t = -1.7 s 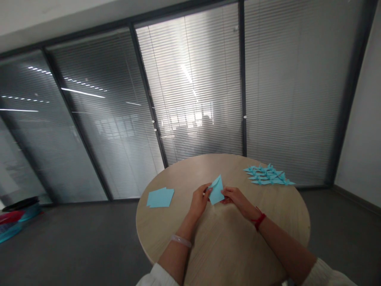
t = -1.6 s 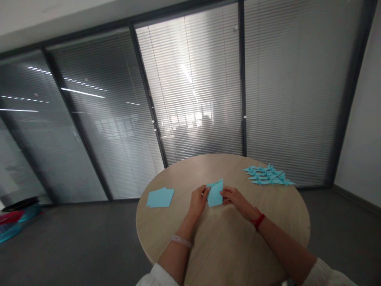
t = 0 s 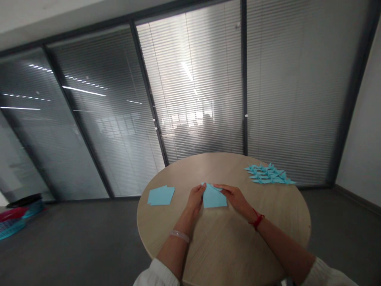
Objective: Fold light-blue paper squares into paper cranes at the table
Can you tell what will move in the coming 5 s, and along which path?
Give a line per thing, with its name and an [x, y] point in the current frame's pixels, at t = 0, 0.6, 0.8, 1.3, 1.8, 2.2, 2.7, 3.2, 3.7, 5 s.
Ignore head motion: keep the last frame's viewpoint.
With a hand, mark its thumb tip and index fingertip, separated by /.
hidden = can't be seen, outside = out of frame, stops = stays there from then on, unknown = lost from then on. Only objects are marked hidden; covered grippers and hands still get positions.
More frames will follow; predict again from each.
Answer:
partly folded light-blue paper: [214, 197] [211, 197] [211, 197] [211, 195] [213, 199] [214, 200] [214, 202] [214, 203] stops
left hand: [207, 184]/[211, 188] [205, 182]/[209, 186] [205, 181]/[210, 185] [210, 185]/[209, 186] [213, 188]/[212, 187] [215, 189]/[215, 188] [214, 188]/[214, 190] [212, 185]/[214, 189] [210, 184]/[213, 189] [217, 192]/[213, 193]
right hand: [220, 190]/[214, 187] [220, 193]/[213, 193] [220, 193]/[213, 192] [221, 191]/[214, 185] [218, 194]/[222, 202] [217, 194]/[221, 202] [217, 196]/[222, 203] stops

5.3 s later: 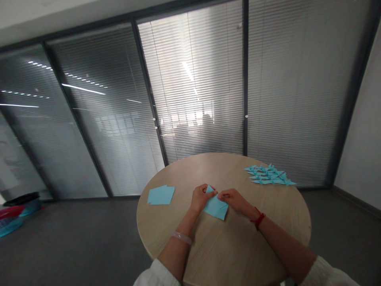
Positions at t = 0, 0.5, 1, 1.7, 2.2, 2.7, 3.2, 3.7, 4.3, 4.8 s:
partly folded light-blue paper: [215, 206] [213, 202] [212, 199] [218, 196] [220, 196] [217, 197] [213, 187] [217, 186] [218, 189] [219, 190]
left hand: [217, 193]/[214, 192] [215, 190]/[209, 182] [213, 190]/[210, 187] [208, 183]/[212, 189] [210, 183]/[214, 185] [215, 191]/[216, 196] [210, 185]/[213, 188] [215, 190]/[217, 190] [219, 193]/[219, 195] [220, 194]/[220, 197]
right hand: [217, 198]/[223, 205] [219, 196]/[221, 203] [218, 196]/[220, 201] [224, 188]/[223, 193] [226, 186]/[226, 192] [224, 187]/[220, 180] [217, 196]/[216, 195] [221, 189]/[223, 192] [221, 191]/[226, 183] [221, 192]/[223, 183]

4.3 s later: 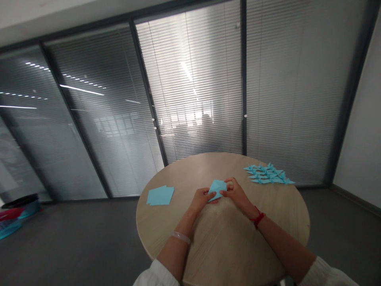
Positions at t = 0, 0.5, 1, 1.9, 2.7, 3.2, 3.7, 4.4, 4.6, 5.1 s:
partly folded light-blue paper: [217, 189] [219, 190] [218, 191] [221, 189] [220, 193] [220, 194] stops
left hand: [218, 193]/[218, 194] [219, 194]/[220, 196] [220, 197]/[219, 197] [220, 197]/[217, 192] [214, 187]/[212, 187] [209, 184]/[211, 186] [208, 183]/[209, 185] [210, 185]/[210, 187] [210, 185]/[209, 187] [213, 188]/[210, 190]
right hand: [220, 191]/[225, 183] [220, 192]/[223, 183] [219, 192]/[221, 186] [223, 188]/[224, 187] [220, 193]/[222, 192] [220, 194]/[223, 193] [220, 194]/[222, 194] [219, 195]/[222, 194] [219, 196]/[221, 194] [218, 197]/[219, 192]

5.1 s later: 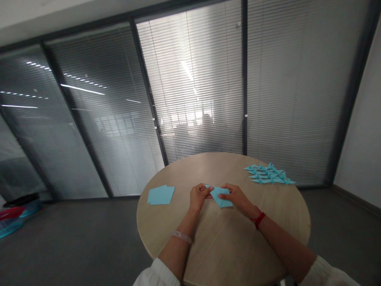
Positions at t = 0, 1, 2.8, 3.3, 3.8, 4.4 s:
left hand: [214, 187]/[210, 190] [219, 193]/[215, 194] [219, 194]/[216, 199] [218, 192]/[217, 198] [223, 198]/[218, 206] [223, 201]/[217, 207]

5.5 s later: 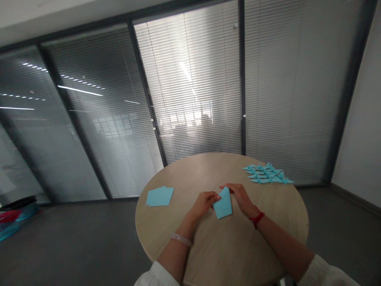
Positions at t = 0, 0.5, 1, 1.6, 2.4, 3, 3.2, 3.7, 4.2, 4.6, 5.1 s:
partly folded light-blue paper: [223, 203] [224, 198] [217, 196] [217, 195] [211, 193] [210, 195] [210, 196] [212, 200] stops
left hand: [222, 198]/[220, 202] [221, 206]/[222, 188] [214, 189]/[214, 195] [213, 188]/[210, 196] [205, 183]/[206, 190] [208, 184]/[208, 189] [209, 186]/[208, 189] [214, 190]/[211, 191] [213, 188]/[212, 189] [213, 188]/[212, 192] [214, 189]/[213, 189]
right hand: [227, 185]/[220, 189] [230, 183]/[223, 185] [224, 183]/[220, 186] [222, 192]/[220, 188] [221, 191]/[214, 188] [221, 193]/[214, 195] [221, 195]/[215, 197] [216, 194]/[219, 198] [216, 196]/[224, 202] stops

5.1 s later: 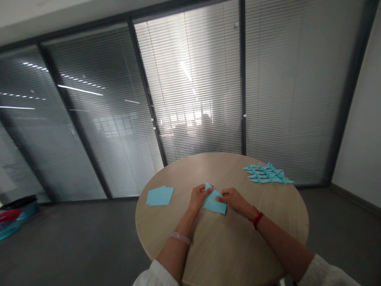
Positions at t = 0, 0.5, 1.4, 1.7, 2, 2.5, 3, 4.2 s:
left hand: [214, 189]/[213, 188] [213, 188]/[213, 191] [207, 184]/[211, 189] [209, 184]/[212, 190] [215, 190]/[208, 196] [216, 193]/[213, 194] [215, 195]/[214, 196] [213, 191]/[210, 190]

